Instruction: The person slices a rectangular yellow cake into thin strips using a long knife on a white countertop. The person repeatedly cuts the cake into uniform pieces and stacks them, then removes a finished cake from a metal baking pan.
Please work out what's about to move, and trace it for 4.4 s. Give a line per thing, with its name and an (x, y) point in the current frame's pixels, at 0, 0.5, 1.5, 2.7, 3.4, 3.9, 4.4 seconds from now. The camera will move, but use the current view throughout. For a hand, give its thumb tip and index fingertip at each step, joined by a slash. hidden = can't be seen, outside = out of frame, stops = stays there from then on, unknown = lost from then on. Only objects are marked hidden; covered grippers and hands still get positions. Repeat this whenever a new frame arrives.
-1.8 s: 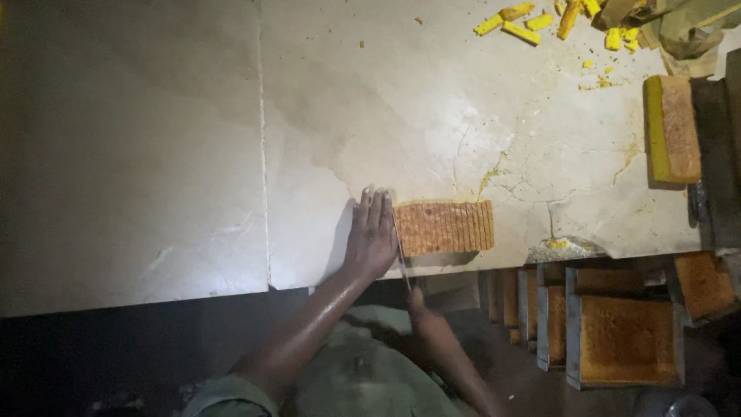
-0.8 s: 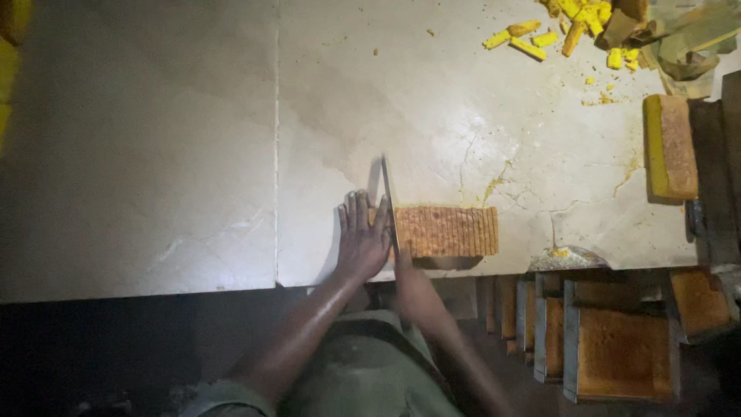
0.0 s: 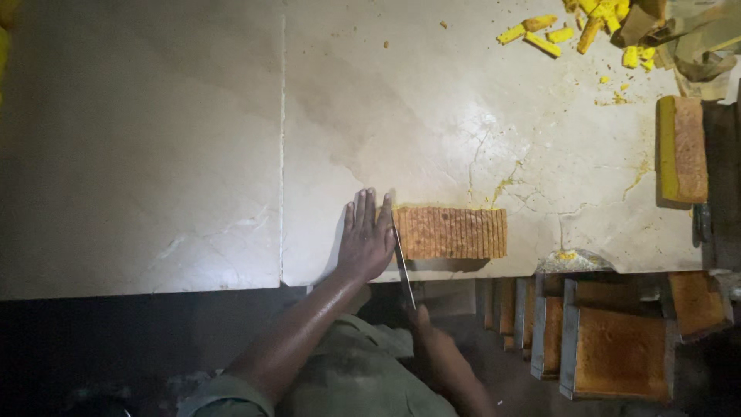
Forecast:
long knife: (404, 266) (393, 228) (382, 220) (517, 234) (189, 239) (84, 247) (330, 240)
sliced rectangular cake loaf: (442, 233) (444, 234) (440, 230) (427, 266) (140, 312) outside outside
left hand: (391, 229)/(387, 193) (387, 231)/(382, 196) (374, 225)/(370, 192) (367, 200)/(338, 168) (136, 315)/(81, 314) outside (307, 279)/(300, 240)
right hand: (394, 309)/(401, 286) (386, 310)/(401, 270) (381, 295)/(385, 278) (506, 294)/(514, 287) (239, 300)/(240, 284) (151, 297)/(149, 290) (362, 296)/(365, 281)

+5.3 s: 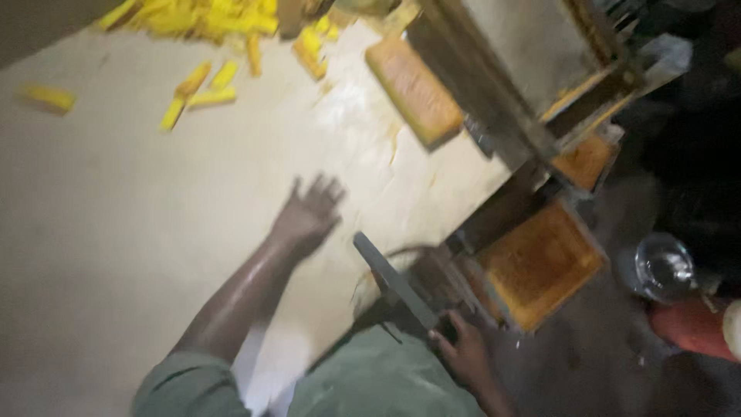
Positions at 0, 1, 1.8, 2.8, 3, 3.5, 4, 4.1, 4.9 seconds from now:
long knife: (404, 292) (411, 224) (258, 310) (197, 326) (234, 361) (220, 291) (236, 259) (239, 195) (259, 291)
brown-topped yellow cake loaf: (415, 90) (288, 198) (167, 324) (155, 322) (150, 321) (151, 319) (12, 280) (18, 282) (169, 351)
thin cake crust trimming: hidden hidden hidden (173, 318) (175, 324) (205, 313) (217, 256) (221, 196) hidden
left hand: (334, 216)/(336, 187) (310, 216)/(281, 166) (191, 366)/(151, 348) (196, 370)/(160, 347) (194, 374)/(158, 351) (195, 384)/(193, 354) (50, 312)/outside (53, 301)/outside (214, 345)/(176, 302)
right hand: (433, 330)/(442, 317) (439, 265)/(444, 255) (294, 360)/(293, 333) (238, 378)/(239, 359) (275, 416)/(274, 387) (257, 351)/(260, 334) (279, 263)/(292, 256) (279, 227)/(292, 226) (295, 347)/(298, 329)

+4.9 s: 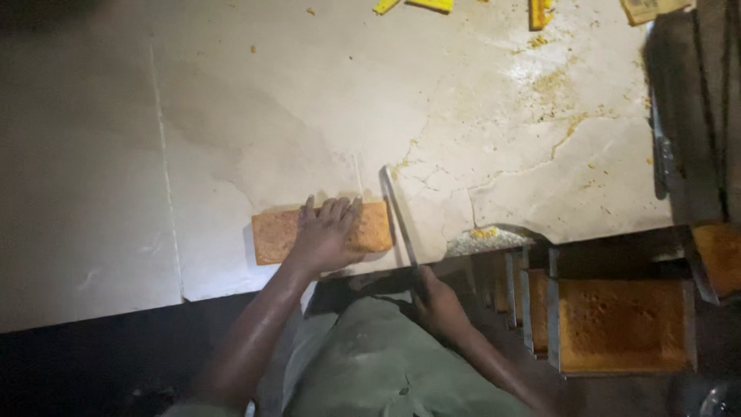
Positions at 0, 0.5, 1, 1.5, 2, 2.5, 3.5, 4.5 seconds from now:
long knife: (403, 228) (369, 197) (389, 228) (380, 252) (355, 234) (334, 187) (345, 201) (353, 248)
brown-topped yellow cake loaf: (322, 233) (298, 241) (309, 240) (277, 231) (274, 230) (275, 228) (288, 225) (293, 224)
yellow cake end slice: hidden (368, 227) (379, 218) (307, 93) stops
left hand: (363, 250)/(358, 197) (364, 231)/(356, 197) (372, 236)/(366, 203) (332, 213)/(325, 185) (330, 216)/(320, 186) (328, 214)/(316, 181) stops
right hand: (412, 293)/(416, 279) (384, 267)/(390, 244) (394, 290)/(405, 280) (392, 310)/(398, 290) (363, 293)/(367, 265) (341, 264)/(353, 234) (353, 277)/(365, 243) (354, 310)/(367, 283)

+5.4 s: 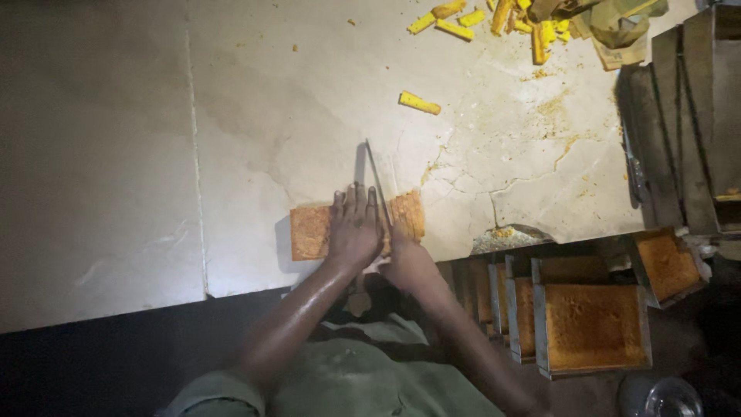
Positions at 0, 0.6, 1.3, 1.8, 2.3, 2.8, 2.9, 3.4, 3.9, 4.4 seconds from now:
long knife: (382, 193) (381, 191) (380, 197) (375, 189) (380, 201) (378, 224) (374, 201) (377, 223) (383, 243) (381, 230)
brown-topped yellow cake loaf: (357, 227) (361, 225) (367, 225) (367, 223) (371, 222) (371, 220) (372, 220) (374, 218) (379, 217) (385, 215)
left hand: (383, 213)/(369, 184) (383, 214)/(369, 183) (380, 218)/(367, 186) (376, 215)/(365, 184) (375, 216)/(363, 183) (372, 217)/(360, 185) stops
right hand: (383, 268)/(394, 232) (379, 269)/(392, 237) (385, 274)/(394, 251) (381, 269)/(391, 234) (385, 262)/(392, 250) (376, 300)/(397, 257) (374, 276)/(390, 234) (376, 300)/(395, 257) (392, 309)/(399, 284) (386, 307)/(397, 271)

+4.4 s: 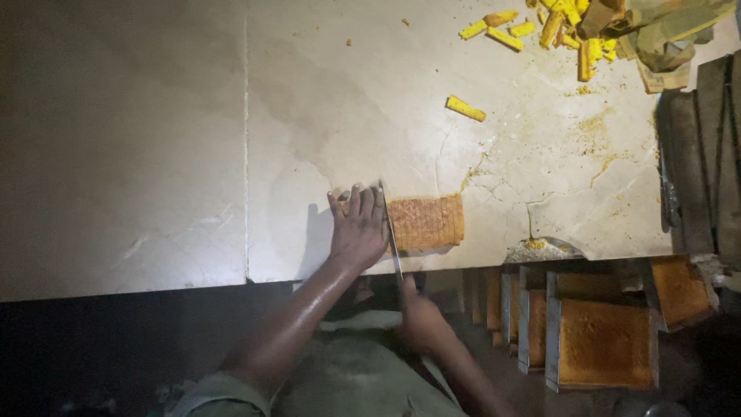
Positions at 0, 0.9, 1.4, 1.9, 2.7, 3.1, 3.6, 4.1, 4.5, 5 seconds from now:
long knife: (393, 237) (385, 235) (397, 261) (384, 214) (388, 259) (376, 198) (375, 196) (374, 221) (381, 262) (364, 191)
brown-topped yellow cake loaf: (399, 224) (401, 226) (405, 228) (410, 228) (413, 227) stops
left hand: (383, 224)/(375, 190) (380, 223)/(371, 190) (381, 227)/(372, 193) (379, 225)/(372, 191) (377, 227)/(368, 192) (369, 222)/(366, 189) (372, 224)/(363, 192) (368, 226)/(363, 191) stops
right hand: (392, 315)/(405, 280) (389, 313)/(400, 271) (393, 328)/(404, 287) (383, 310)/(401, 263) (384, 324)/(393, 288) (376, 283)/(387, 251) (377, 267)/(387, 236) (380, 289)/(391, 263) (374, 325)/(389, 297) (363, 265)/(375, 231)

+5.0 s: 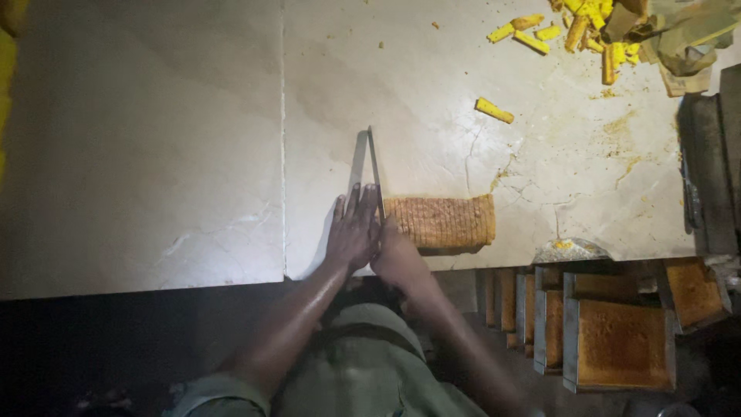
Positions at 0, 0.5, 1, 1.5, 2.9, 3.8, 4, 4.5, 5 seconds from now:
long knife: (377, 185) (381, 209) (374, 202) (370, 217) (439, 204) (24, 294) outside (243, 211) (516, 99)
brown-topped yellow cake loaf: (431, 224) (434, 222) (430, 224) (432, 225) (401, 281) outside outside outside hidden
yellow cake end slice: hidden hidden hidden hidden (535, 147) (535, 147) (535, 147) (535, 147) (555, 93)
left hand: (377, 219)/(373, 186) (380, 218)/(367, 184) (370, 223)/(362, 191) (364, 219)/(351, 190) (329, 304)/(309, 268) (63, 322)/outside (49, 320)/outside (238, 262)/(229, 219) (361, 189)/(345, 154)
right hand: (375, 259)/(388, 226) (381, 281)/(397, 253) (368, 278)/(384, 251) (376, 290)/(382, 269) (463, 249)/(464, 248) (99, 328)/(72, 308) (70, 330)/(48, 300) (287, 258)/(286, 233) (538, 141)/(533, 137)

